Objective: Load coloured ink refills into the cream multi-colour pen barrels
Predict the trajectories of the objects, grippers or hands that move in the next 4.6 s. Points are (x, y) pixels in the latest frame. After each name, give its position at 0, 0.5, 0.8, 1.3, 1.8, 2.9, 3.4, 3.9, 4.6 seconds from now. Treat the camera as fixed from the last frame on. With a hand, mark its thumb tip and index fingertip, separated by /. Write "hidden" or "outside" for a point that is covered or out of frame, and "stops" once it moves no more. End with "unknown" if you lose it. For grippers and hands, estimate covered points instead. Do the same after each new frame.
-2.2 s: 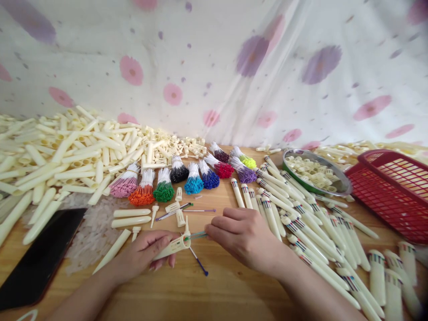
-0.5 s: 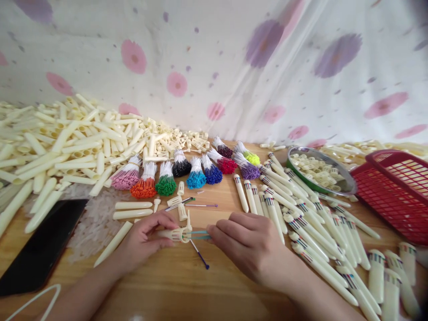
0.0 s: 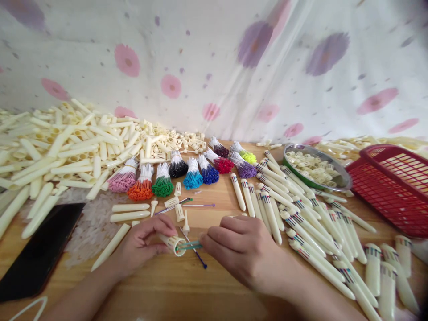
cream multi-colour pen barrel: (173, 243) (172, 244) (172, 245) (172, 245) (171, 242) (151, 216) (150, 216) (152, 218) (154, 218)
teal tweezers: (194, 244) (194, 244) (191, 245) (190, 246) (191, 243) (199, 212) stops
bundle of light blue refills: (193, 176) (193, 176) (193, 176) (193, 176) (193, 176) (193, 176) (193, 176) (195, 182) (192, 187)
left hand: (172, 248)/(173, 237) (169, 248)/(173, 238) (168, 250)/(172, 239) (169, 248)/(173, 238) (171, 245)/(173, 236) (154, 214)/(155, 207) (151, 213)/(156, 207) (153, 215)/(159, 209) (155, 214)/(161, 209)
right hand: (209, 247)/(202, 243) (212, 247)/(203, 243) (208, 249)/(200, 245) (208, 249)/(200, 245) (208, 249)/(200, 245) (201, 210)/(206, 208) (180, 168)/(185, 163) (182, 172)/(184, 167) (182, 175)/(182, 179)

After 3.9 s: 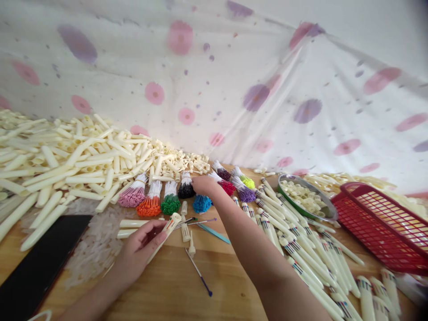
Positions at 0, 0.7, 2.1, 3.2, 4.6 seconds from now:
cream multi-colour pen barrel: (165, 235) (166, 235) (183, 253) (179, 244) (177, 246)
light blue ink refill: hidden hidden (213, 250) (197, 243) hidden
left hand: (168, 231)/(171, 226) (168, 231)/(173, 226) (180, 258)/(191, 242) (177, 250)/(186, 234) (174, 244)/(180, 241)
right hand: (190, 191)/(191, 186) (191, 194)/(190, 197) (224, 248)/(237, 253) (202, 243)/(194, 241) (214, 232)/(214, 231)

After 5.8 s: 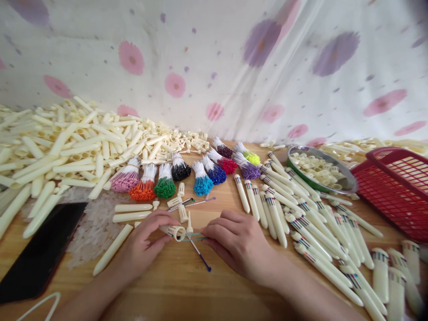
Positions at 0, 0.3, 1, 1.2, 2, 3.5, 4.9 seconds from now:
cream multi-colour pen barrel: (173, 232) (174, 232) (180, 236) (182, 236) (178, 237) (169, 220) (178, 229)
teal tweezers: (198, 236) (198, 237) (198, 239) (200, 237) (196, 239) (207, 213) (207, 213)
dark blue ink refill: hidden hidden hidden hidden hidden (195, 203) (202, 223)
left hand: (167, 231)/(176, 226) (167, 232)/(178, 226) (175, 240)/(190, 224) (177, 242)/(191, 222) (173, 237)/(182, 230) (167, 226)/(169, 216) (170, 234)/(182, 221)
right hand: (206, 237)/(202, 238) (207, 236)/(204, 239) (211, 238)/(209, 245) (212, 239)/(208, 243) (211, 243)/(207, 244) (204, 186)/(206, 193) (222, 219)/(219, 228)

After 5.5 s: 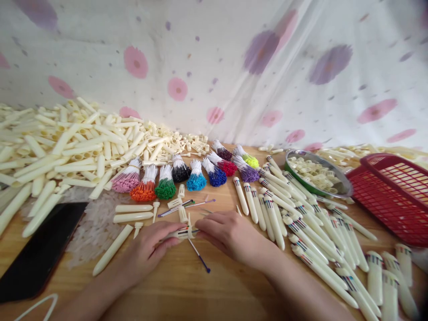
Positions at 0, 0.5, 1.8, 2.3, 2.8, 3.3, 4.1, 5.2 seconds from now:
cream multi-colour pen barrel: (178, 233) (176, 240) (179, 241) (176, 237) (174, 230) (167, 218) stops
left hand: (174, 238)/(186, 225) (171, 237)/(179, 231) (180, 245)/(187, 236) (178, 240)/(185, 229) (176, 233)/(182, 223) (167, 223)/(166, 214) (167, 225)/(167, 216) (169, 221)/(168, 212)
right hand: (201, 235)/(197, 233) (203, 240)/(191, 239) (204, 237)/(190, 243) (199, 237)/(189, 243) (194, 237)/(189, 240) (214, 177)/(221, 179) (217, 166)/(216, 169) (218, 182)/(221, 187)

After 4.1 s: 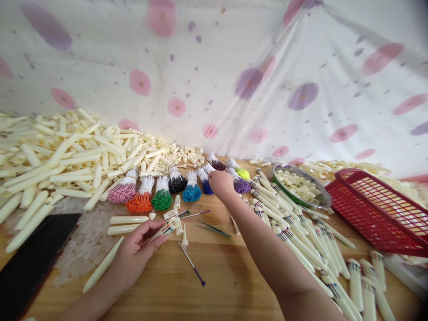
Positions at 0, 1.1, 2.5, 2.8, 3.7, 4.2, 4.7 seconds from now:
cream multi-colour pen barrel: (165, 229) (164, 227) (173, 244) (173, 244) (173, 247) stops
red ink refill: hidden (210, 208) (201, 231) (202, 232) (201, 235) (201, 238) (191, 251)
bundle of dark blue refills: (207, 185) (210, 193) (215, 191) stops
left hand: (164, 236)/(165, 227) (167, 232)/(166, 223) (172, 249)/(181, 235) (172, 250)/(181, 237) (175, 253)/(182, 248) (174, 254)/(183, 239) (171, 255)/(182, 239)
right hand: (212, 178)/(211, 181) (214, 193)/(216, 198) (216, 224)/(219, 230) (214, 226)/(218, 231) (214, 227)/(217, 234) (212, 233)/(214, 238) (195, 252)/(194, 239)

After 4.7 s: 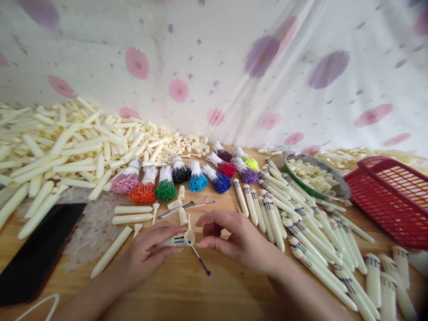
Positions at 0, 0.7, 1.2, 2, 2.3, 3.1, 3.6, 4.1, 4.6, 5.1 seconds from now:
cream multi-colour pen barrel: (177, 240) (177, 243) (178, 244) (176, 235) (177, 236) (181, 249) (183, 252) (177, 246) (184, 253) (185, 260)
teal tweezers: (214, 216) (214, 216) (214, 216) (214, 216) (214, 216) (214, 216) (214, 216) (214, 216) (222, 234) (209, 253)
left hand: (174, 246)/(185, 230) (173, 243)/(184, 233) (179, 249)/(191, 234) (170, 237)/(184, 222) (174, 239)/(186, 223) (180, 258)/(192, 242) (182, 259)/(195, 241) (175, 250)/(186, 235) (180, 257)/(193, 252) (182, 261)/(199, 254)
right hand: (198, 245)/(198, 232) (199, 250)/(184, 252) (202, 244)/(190, 251) (190, 238)/(186, 240) (193, 237)/(187, 243) (203, 247)/(190, 254) (203, 247)/(193, 257) (215, 222)/(215, 216) (230, 235)/(225, 231) (220, 246)/(218, 257)

